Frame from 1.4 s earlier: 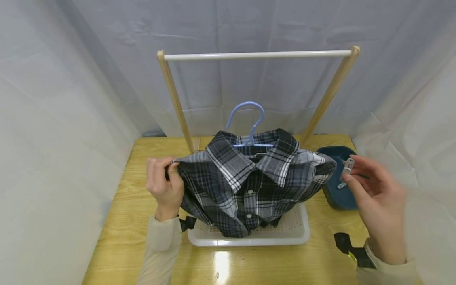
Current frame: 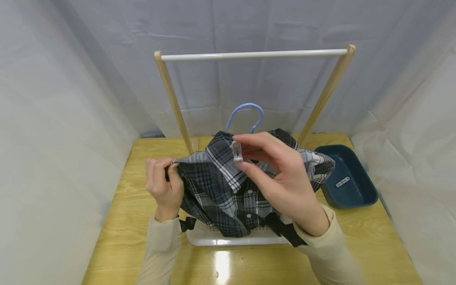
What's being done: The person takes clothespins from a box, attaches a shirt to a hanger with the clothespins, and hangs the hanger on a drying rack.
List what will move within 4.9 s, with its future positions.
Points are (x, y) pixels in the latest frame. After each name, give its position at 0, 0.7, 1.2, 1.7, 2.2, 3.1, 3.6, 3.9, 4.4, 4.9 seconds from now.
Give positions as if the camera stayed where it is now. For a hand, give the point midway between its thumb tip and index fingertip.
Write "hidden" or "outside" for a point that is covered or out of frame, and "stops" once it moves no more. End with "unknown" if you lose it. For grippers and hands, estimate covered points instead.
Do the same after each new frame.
gray clothespin: (237, 151) (192, 148) (184, 146) (180, 150) (180, 149) (181, 146) (180, 145) (181, 147) stops
right hand: (231, 154) (187, 148) (179, 145) (176, 147) (172, 147) (175, 143) (173, 144) (172, 144) (183, 154) (215, 174)

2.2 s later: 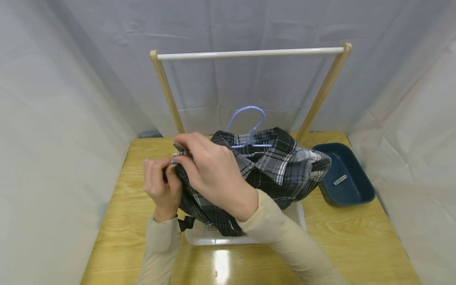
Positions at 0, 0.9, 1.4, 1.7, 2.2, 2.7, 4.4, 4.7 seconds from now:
right hand: (171, 148) (174, 144) (172, 144) (172, 144) (183, 154) (215, 174) (326, 178) (334, 169)

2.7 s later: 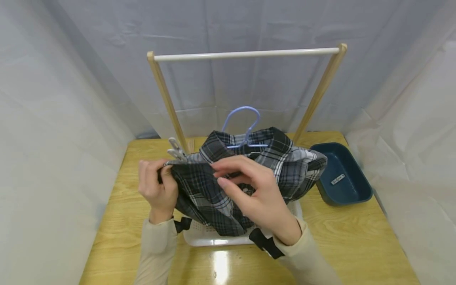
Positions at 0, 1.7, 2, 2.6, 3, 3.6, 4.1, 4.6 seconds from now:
right hand: (212, 174) (322, 178) (330, 169) (335, 173) (333, 173) (332, 174) (331, 173) (334, 170)

